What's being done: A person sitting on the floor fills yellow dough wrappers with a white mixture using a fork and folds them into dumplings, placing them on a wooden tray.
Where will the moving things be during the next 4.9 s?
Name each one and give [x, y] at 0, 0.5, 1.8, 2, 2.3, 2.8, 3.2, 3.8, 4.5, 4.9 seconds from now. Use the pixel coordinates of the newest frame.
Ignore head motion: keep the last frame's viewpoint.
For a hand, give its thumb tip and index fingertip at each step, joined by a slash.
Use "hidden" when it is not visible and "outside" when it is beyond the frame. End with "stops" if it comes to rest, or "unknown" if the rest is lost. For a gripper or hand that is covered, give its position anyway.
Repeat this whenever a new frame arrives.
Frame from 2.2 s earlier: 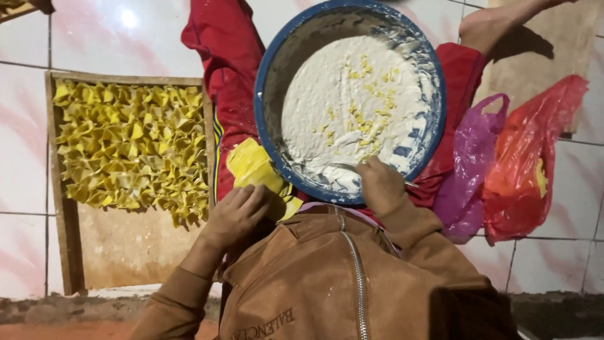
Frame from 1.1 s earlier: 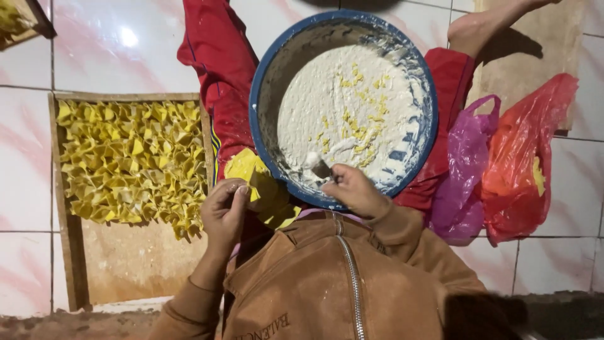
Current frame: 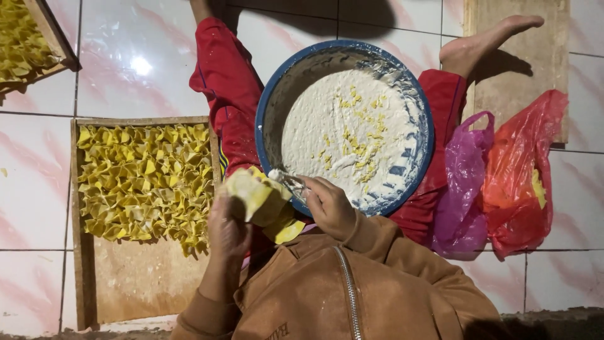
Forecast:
metal fork: [293, 180] [299, 192] [320, 189] [318, 192] [321, 190] [317, 205] [329, 188] [332, 203] [324, 200] [315, 195]
yellow dough wrapper: [250, 194] [278, 191] [297, 191] [298, 197] [301, 196] [304, 201] [308, 203] [311, 203] [300, 195] [300, 203]
left hand: [216, 187]/[232, 189] [262, 183]/[268, 174] [293, 196]/[299, 189] [292, 194]/[295, 185] [289, 204]/[290, 190] [295, 201]/[289, 196] [299, 208]/[301, 198] [304, 205]/[300, 193] [293, 201]/[289, 193] [297, 203]/[293, 195]
right hand: [307, 190]/[295, 178] [317, 194]/[309, 188] [315, 188]/[317, 187] [312, 193]/[316, 190] [317, 189]/[319, 187] [312, 200]/[312, 197] [325, 193]/[322, 184] [310, 214]/[317, 196] [312, 198]/[307, 188] [309, 197]/[309, 189]

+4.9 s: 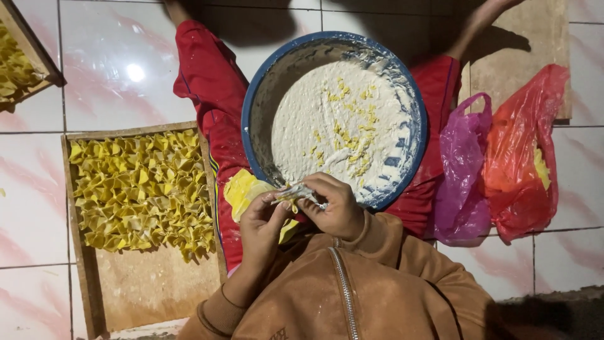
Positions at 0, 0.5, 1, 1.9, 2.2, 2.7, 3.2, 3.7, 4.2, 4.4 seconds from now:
metal fork: [304, 194] [308, 188] [332, 178] [336, 183] [319, 190] [274, 176] [286, 173] [279, 182] [268, 188] [272, 177]
yellow dough wrapper: [290, 202] [272, 224] [237, 240] [195, 259] hidden hidden hidden hidden hidden hidden
yellow dough wrapper: hidden hidden hidden hidden [260, 199] [263, 199] [273, 185] [253, 200] [253, 204] [253, 212]
left hand: [287, 202]/[283, 194] [284, 221]/[283, 215] [174, 258]/[170, 258] [203, 259]/[191, 261] [223, 230]/[222, 230] [256, 227]/[260, 218] [224, 225]/[227, 230] [221, 217]/[218, 204] [255, 209]/[240, 192] [266, 214]/[253, 193]
right hand: [298, 196]/[297, 188] [299, 199]/[296, 190] [321, 191]/[319, 182] [349, 194]/[343, 189] [326, 199]/[322, 193] [271, 192]/[274, 176] [280, 187]/[279, 181] [272, 202]/[269, 187] [251, 222]/[256, 184] [253, 215]/[257, 174]

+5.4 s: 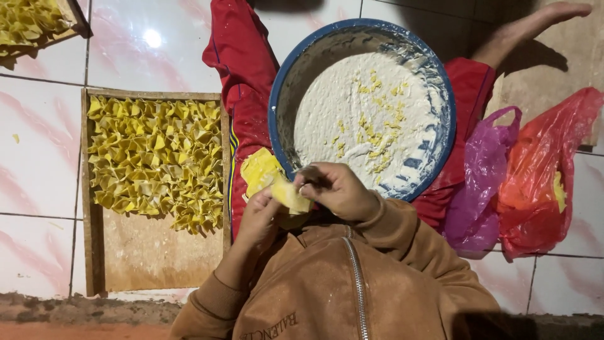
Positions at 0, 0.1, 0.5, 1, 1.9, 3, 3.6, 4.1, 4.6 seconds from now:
metal fork: [312, 177] [303, 172] [305, 172] [316, 150] [333, 182] [324, 177] [339, 193] [346, 202] [353, 186]
yellow dough wrapper: [291, 195] [291, 194] [292, 192] [285, 187] [271, 181] [301, 168] [324, 175] [327, 178] [326, 183]
left hand: [284, 193]/[287, 196] [275, 193]/[285, 193] [290, 189]/[289, 198] [282, 184]/[280, 199] [257, 184]/[264, 198] [287, 165]/[288, 177] [303, 171]/[308, 192] [326, 168]/[330, 195] [318, 180]/[324, 168]
right hand: [296, 190]/[296, 188] [301, 180]/[298, 182] [303, 176]/[301, 175] [332, 167]/[318, 151] [341, 185]/[337, 187] [351, 185]/[341, 179] [340, 186]/[337, 178] [341, 187]/[331, 182] [340, 175]/[337, 177]

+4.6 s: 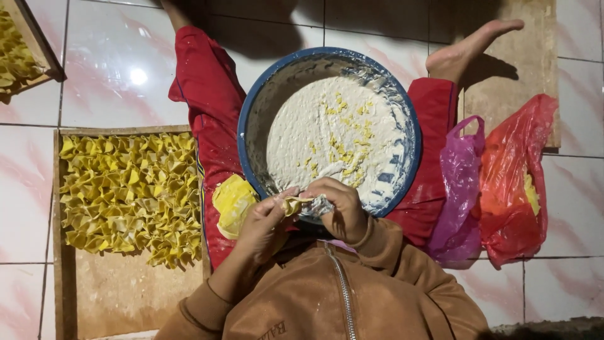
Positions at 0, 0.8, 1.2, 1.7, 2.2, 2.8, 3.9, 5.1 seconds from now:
metal fork: [319, 205] [333, 189] [330, 191] [308, 197] [312, 202] [311, 198] [315, 191] [312, 205]
yellow dough wrapper: [295, 204] [301, 207] [303, 200] [298, 201] [293, 201] [291, 207] [150, 253] hidden
left hand: [287, 202]/[293, 189] [291, 204]/[295, 197] [296, 201]/[295, 191] [302, 205]/[299, 199] [288, 202]/[286, 192] [288, 213]/[285, 198] [154, 253]/[153, 253] [249, 223]/[246, 219]
right hand: [306, 195]/[303, 197] [322, 201]/[316, 196] [310, 201]/[316, 192] [304, 196]/[305, 195] [302, 197]/[300, 193] [303, 205]/[305, 198] [307, 201]/[302, 186] [323, 207]/[323, 210]

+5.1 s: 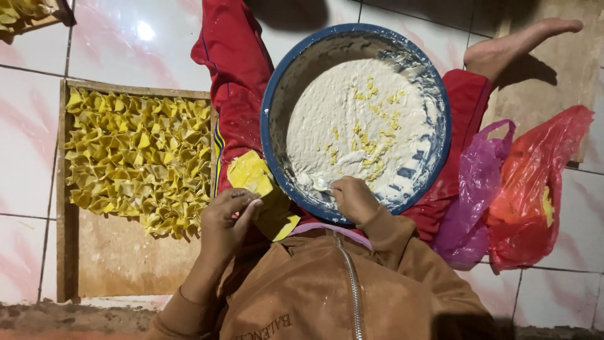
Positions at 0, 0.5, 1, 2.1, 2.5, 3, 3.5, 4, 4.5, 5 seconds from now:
metal fork: [323, 189] [321, 185] [317, 184] [328, 179] [309, 192] [323, 179] [309, 193] [337, 170] [316, 183] [351, 174]
yellow dough wrapper: [253, 181] [243, 187] [241, 178] [276, 166] [303, 178] [298, 187] [298, 185] [311, 190] [311, 189] [148, 214]
left hand: [262, 202]/[260, 198] [224, 185]/[231, 187] [229, 185]/[224, 172] [262, 163]/[270, 155] [289, 174]/[299, 177] [279, 188]/[289, 185] [301, 190]/[303, 178] [308, 191]/[306, 177] [306, 201]/[308, 187] [155, 213]/[143, 214]
right hand: [333, 192]/[333, 195] [332, 187]/[328, 182] [319, 186]/[317, 185] [331, 186]/[331, 178] [313, 184]/[310, 179] [318, 181]/[321, 175] [325, 185]/[311, 180] [325, 182]/[323, 183] [314, 186]/[312, 183] [341, 187]/[339, 180]

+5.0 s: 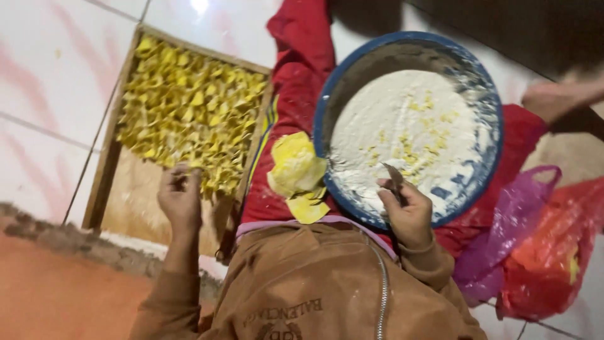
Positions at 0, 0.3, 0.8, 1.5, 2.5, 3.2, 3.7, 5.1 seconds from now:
metal fork: [395, 182] [384, 182] [387, 184] [367, 189] [366, 189] [367, 186] [365, 186] [388, 173]
yellow dough wrapper: [192, 169] [167, 183] hidden hidden hidden hidden hidden hidden
yellow dough wrapper: hidden hidden hidden [310, 172] [288, 181] [292, 182] [299, 177] [353, 189]
left hand: [198, 171]/[188, 168] [166, 188]/[158, 188] [174, 180]/[163, 174] [309, 192]/[314, 188] [270, 193]/[269, 192] [280, 200]/[281, 193] [289, 182]/[289, 169] [340, 183]/[339, 177]
right hand: [382, 192]/[381, 184] [371, 192]/[371, 185] [374, 195]/[375, 191] [379, 198]/[374, 199] [374, 193]/[370, 188] [371, 196]/[370, 187] [368, 199]/[369, 192] [377, 184]/[381, 185]

